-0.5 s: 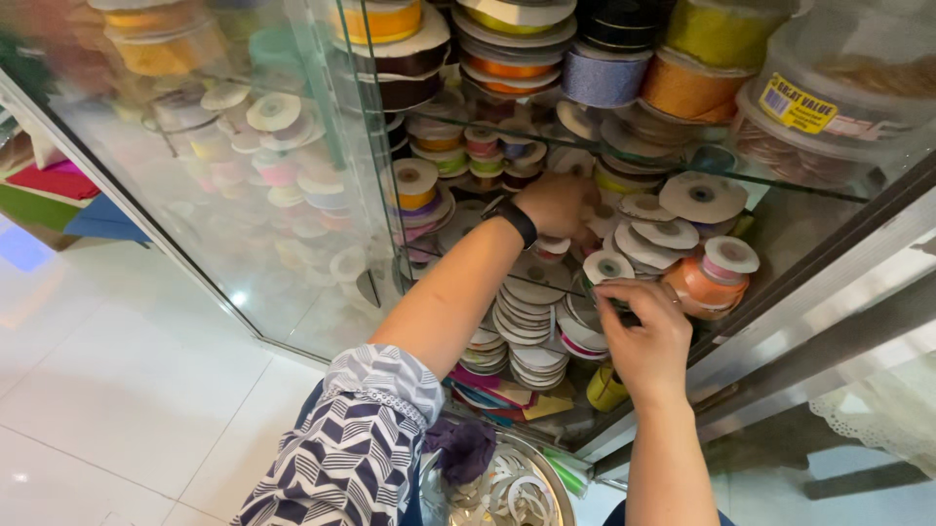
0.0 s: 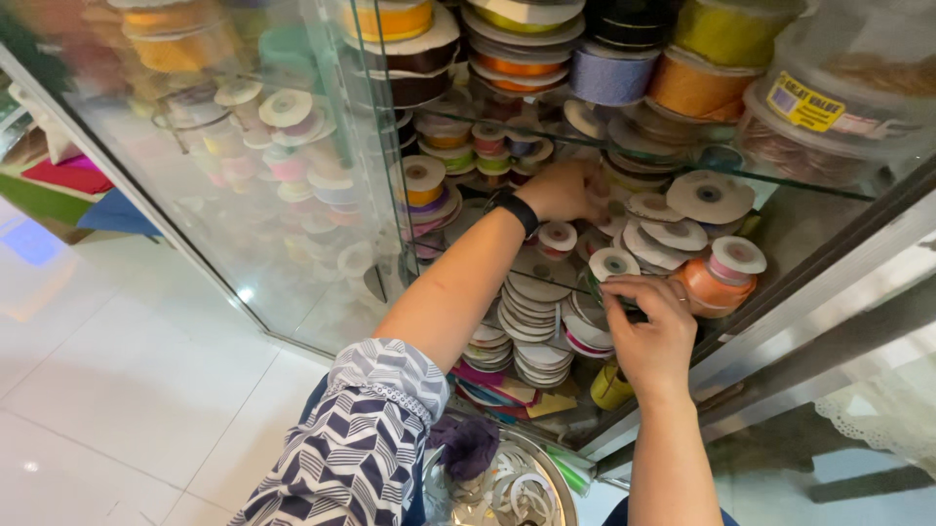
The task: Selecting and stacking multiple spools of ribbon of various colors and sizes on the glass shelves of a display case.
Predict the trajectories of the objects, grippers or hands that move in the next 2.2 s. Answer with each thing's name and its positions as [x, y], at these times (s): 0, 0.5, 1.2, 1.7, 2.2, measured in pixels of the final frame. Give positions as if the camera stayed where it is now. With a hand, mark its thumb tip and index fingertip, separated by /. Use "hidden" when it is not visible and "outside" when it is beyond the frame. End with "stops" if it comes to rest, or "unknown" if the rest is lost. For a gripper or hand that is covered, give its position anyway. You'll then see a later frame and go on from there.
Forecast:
flat wide cream-white ribbon spool: hidden [589, 166] [542, 140] outside outside
left hand: [618, 238]/[612, 203] [583, 172]/[597, 147] [540, 219]/[544, 236] [711, 16]/[748, 28] [768, 34]/outside

